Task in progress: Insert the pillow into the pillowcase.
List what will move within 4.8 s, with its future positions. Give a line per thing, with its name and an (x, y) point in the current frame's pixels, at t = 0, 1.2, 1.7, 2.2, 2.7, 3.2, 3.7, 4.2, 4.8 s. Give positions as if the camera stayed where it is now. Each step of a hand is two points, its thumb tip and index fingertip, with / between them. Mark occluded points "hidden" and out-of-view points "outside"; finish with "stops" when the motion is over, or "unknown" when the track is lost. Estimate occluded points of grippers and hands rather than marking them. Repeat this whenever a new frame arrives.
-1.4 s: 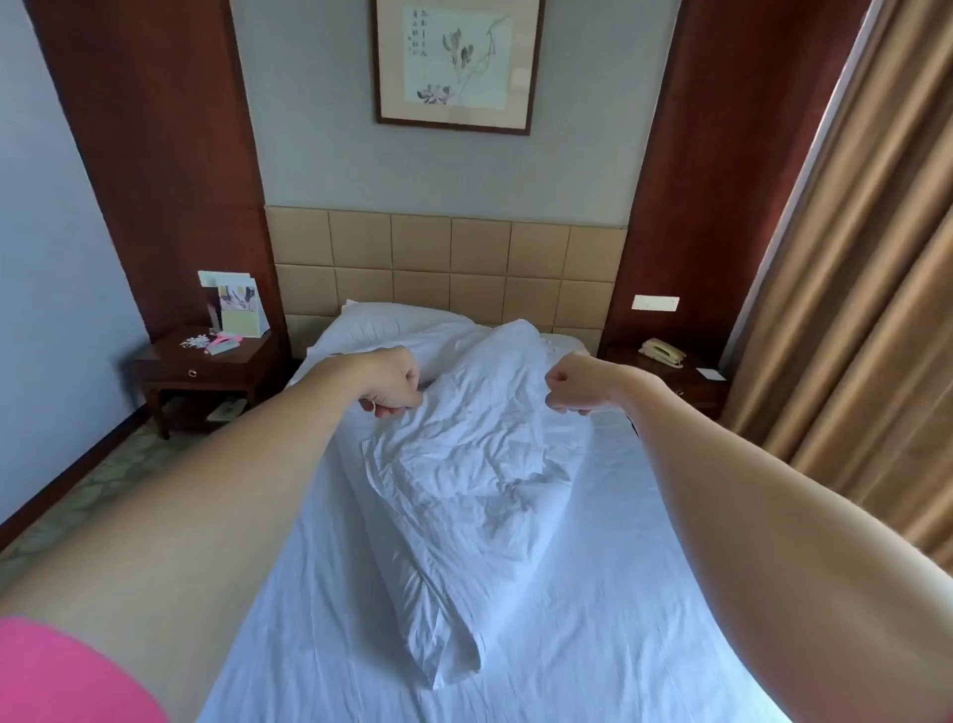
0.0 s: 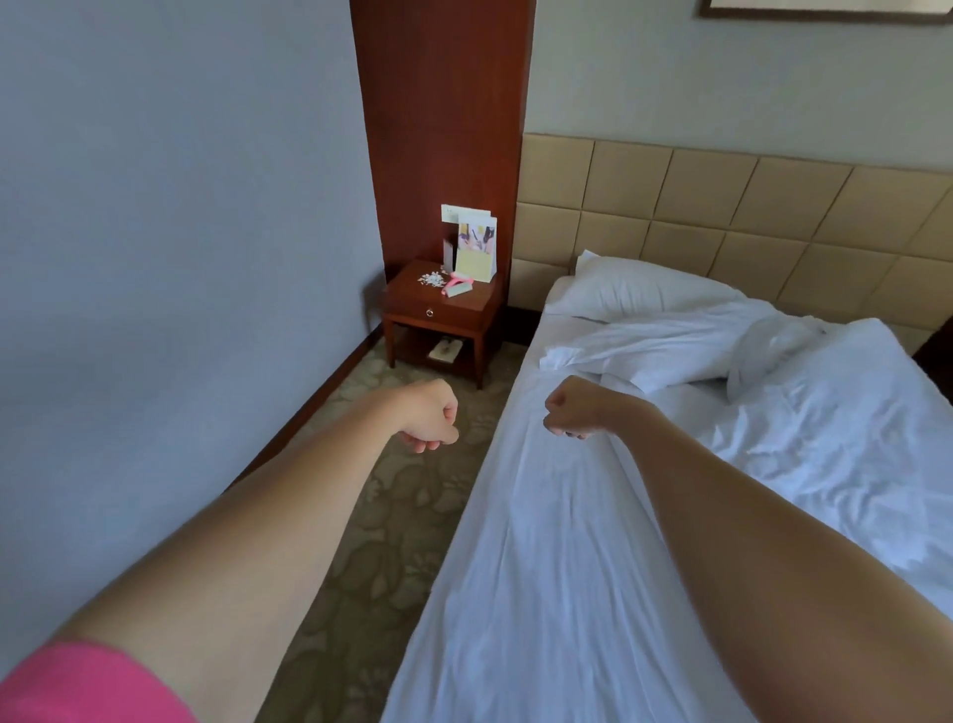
white duvet: (812, 417) (812, 417) (812, 417) (812, 417) (812, 417) (749, 424) (742, 387) (706, 317) (692, 320)
left hand: (445, 431)/(442, 434) (412, 293)/(408, 289) (499, 247)/(496, 245) (577, 230)/(575, 226) (616, 275)/(616, 271) (625, 326)/(630, 320) (636, 280)/(629, 292) (636, 186)/(634, 184) (598, 209)/(617, 205)
right hand: (569, 426)/(573, 412) (500, 315)/(496, 304) (560, 258)/(560, 250) (626, 256)/(626, 250) (656, 313)/(657, 309) (654, 333)/(683, 353) (652, 277)/(650, 281) (627, 206)/(618, 214) (622, 214)/(614, 219)

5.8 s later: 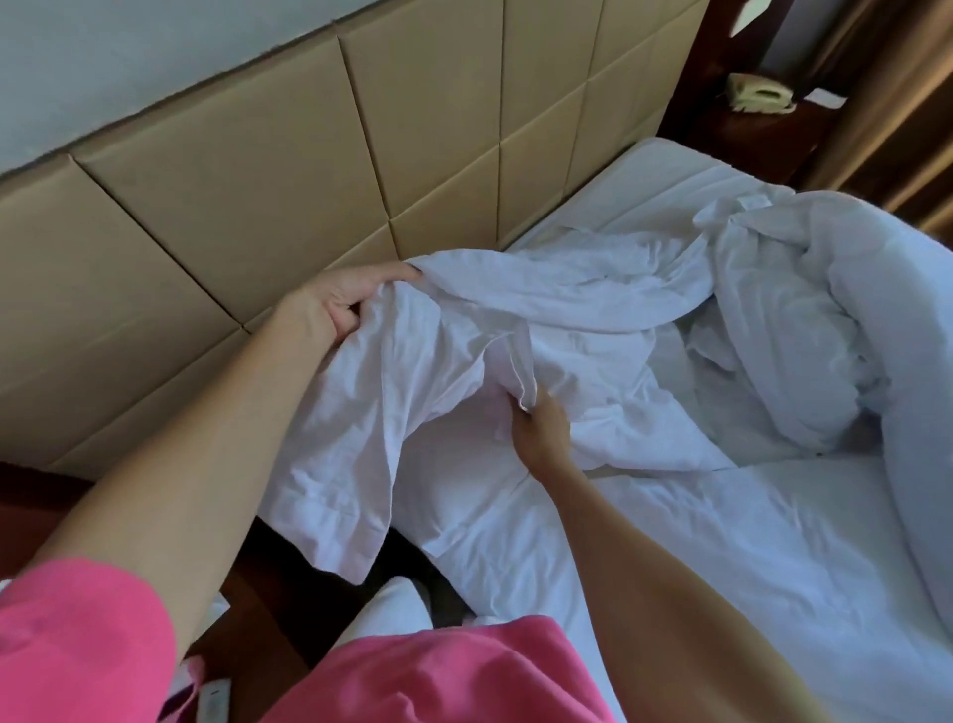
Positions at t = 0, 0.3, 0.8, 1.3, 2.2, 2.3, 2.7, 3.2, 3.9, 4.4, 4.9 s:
white duvet: (722, 388) (724, 392) (662, 400) (651, 388) (603, 407) (601, 415) (622, 451) (605, 446) (588, 394) (595, 383) (618, 383)
left hand: (431, 285)/(437, 294) (397, 305)/(385, 312) (337, 229)/(321, 234) (345, 297)/(310, 303) (214, 296)/(197, 323) (188, 299)/(179, 327) (197, 383)/(200, 380) (210, 373)/(211, 387) (268, 382)/(266, 308) (244, 328)/(232, 323) (343, 311)/(341, 262)
right hand: (516, 393)/(516, 406) (501, 402)/(515, 432) (311, 454)/(343, 451) (361, 455)/(390, 451) (279, 487)/(333, 500) (254, 512)/(310, 525) (274, 573)/(330, 581) (320, 457)/(333, 465) (271, 306)/(289, 322) (324, 261)/(343, 303) (368, 240)/(369, 243)

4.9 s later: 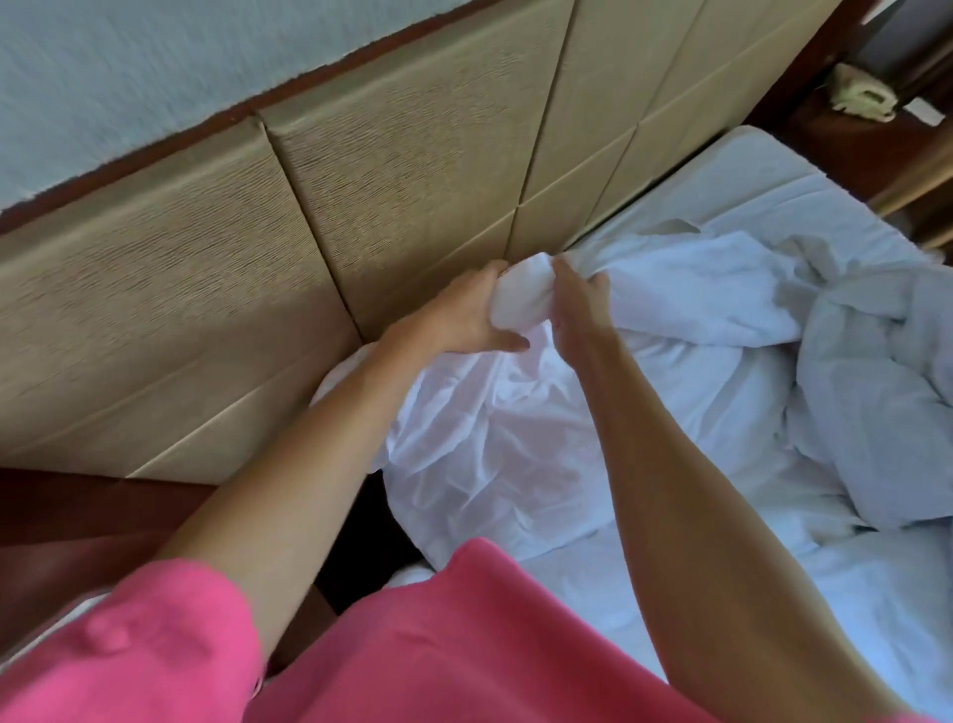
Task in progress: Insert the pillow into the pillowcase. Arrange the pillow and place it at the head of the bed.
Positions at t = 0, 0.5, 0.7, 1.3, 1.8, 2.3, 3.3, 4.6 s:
white duvet: (744, 432) (783, 403) (774, 398) (742, 365) (744, 375) (735, 433) (735, 433) (761, 467)
left hand: (524, 350)/(512, 281) (504, 310)/(516, 314) (498, 316)/(518, 320) (387, 293)/(403, 285) (427, 309)/(429, 252) (601, 437)/(589, 435) (755, 601)/(755, 556) outside/(831, 712)
right hand: (555, 262)/(561, 269) (608, 254)/(615, 291) (611, 307)/(619, 313) (567, 195)/(577, 195) (572, 237)/(564, 244) (750, 498)/(731, 491) (843, 647)/(829, 628) (838, 678)/(826, 687)

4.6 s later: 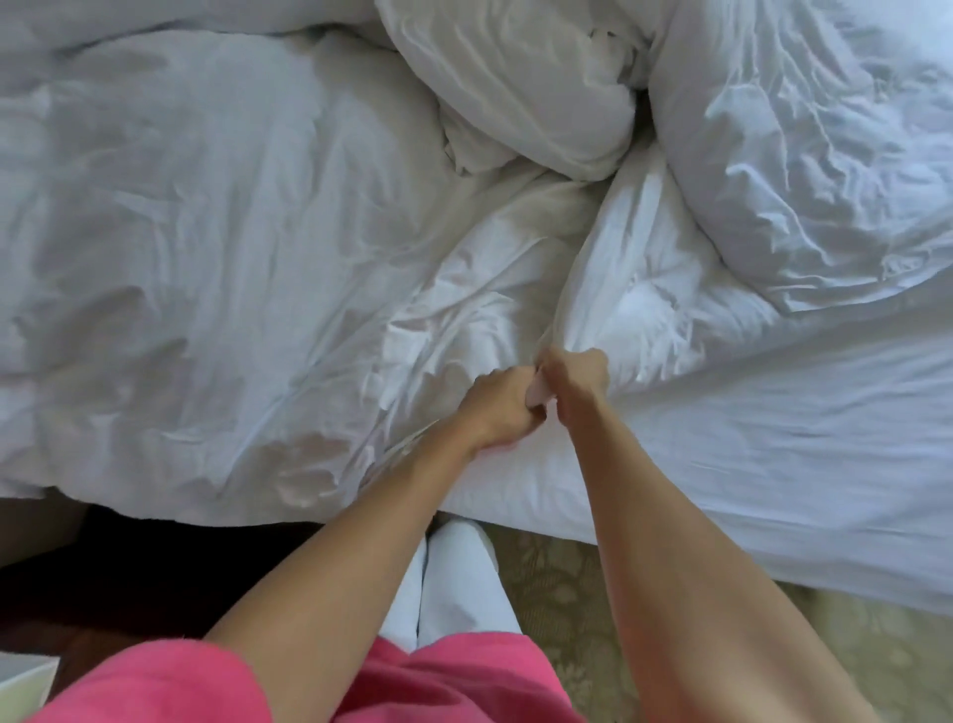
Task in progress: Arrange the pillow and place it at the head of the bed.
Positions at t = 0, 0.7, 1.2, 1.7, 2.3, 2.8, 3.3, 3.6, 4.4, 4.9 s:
white duvet: (476, 194) (494, 206) (481, 254) (474, 318) (463, 315) (475, 341) (472, 340) (505, 327) (581, 351) (664, 409)
left hand: (540, 404)/(544, 391) (676, 605)/(653, 582) outside/(706, 703) outside outside outside outside outside outside outside
right hand: (540, 355)/(553, 368) (738, 508)/(721, 485) (822, 635)/(771, 590) outside outside outside outside outside (931, 666)/(913, 651) outside

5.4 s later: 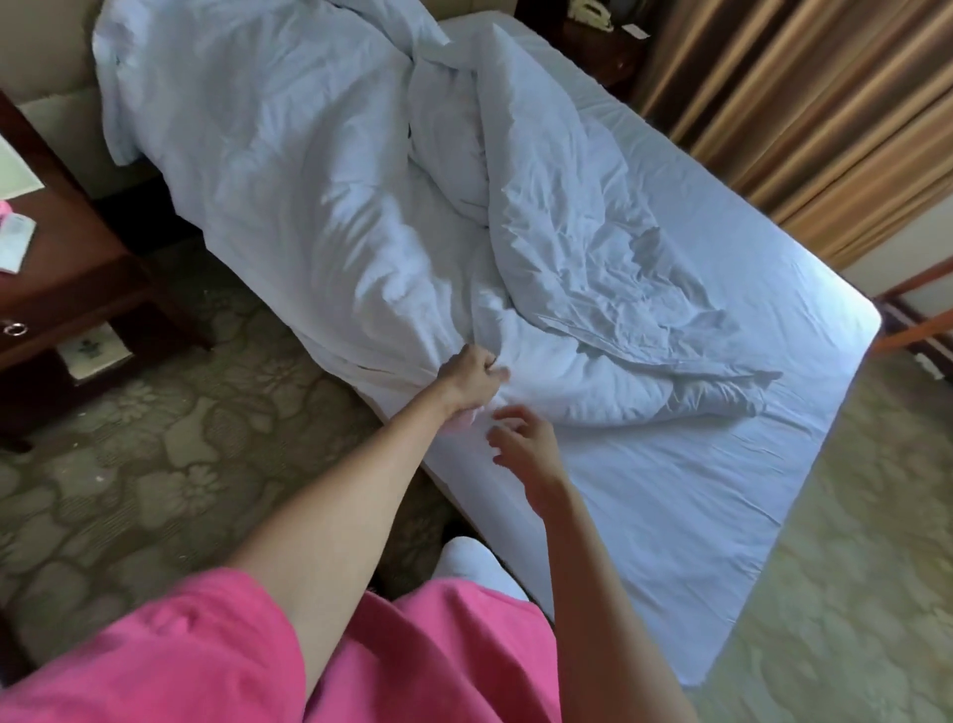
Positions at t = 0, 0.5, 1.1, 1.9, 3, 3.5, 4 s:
white duvet: (439, 216) (521, 243) (583, 272) (653, 398) (847, 447) (896, 484) (869, 418)
left hand: (505, 373)/(483, 382) (577, 388)/(539, 406) (657, 452)/(618, 448) (746, 558)/(724, 578) (881, 690)/(863, 651) outside outside/(909, 713)
right hand: (498, 433)/(495, 425) (561, 387)/(571, 418) (640, 378)/(617, 436) (721, 556)/(723, 572) (898, 647)/(866, 631) (910, 629)/(884, 592) (898, 563)/(865, 544)

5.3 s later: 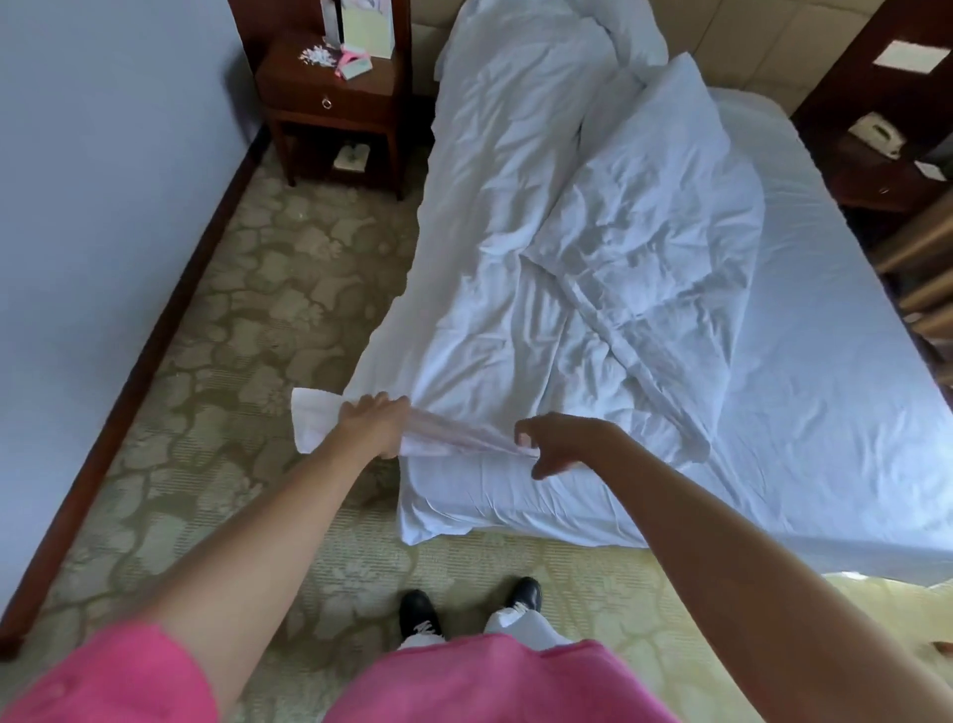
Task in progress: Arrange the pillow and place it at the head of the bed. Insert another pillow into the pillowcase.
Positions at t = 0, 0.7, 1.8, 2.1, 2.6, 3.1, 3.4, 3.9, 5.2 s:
white duvet: (551, 246) (667, 273) (617, 282) (624, 289) (721, 258) (780, 325) (779, 318) (806, 301) outside
left hand: (380, 437)/(397, 415) (595, 450)/(591, 453) (653, 437)/(637, 411) (652, 447)/(637, 422) (722, 395)/(713, 403) (763, 495)/(747, 515) (808, 480)/(776, 471) (862, 362)/(837, 364) outside
right hand: (540, 467)/(523, 440) (747, 475)/(740, 485) (673, 420)/(681, 392) (711, 399)/(701, 402) (841, 360)/(840, 350) (916, 476)/(897, 474) (942, 439)/(923, 449) outside outside

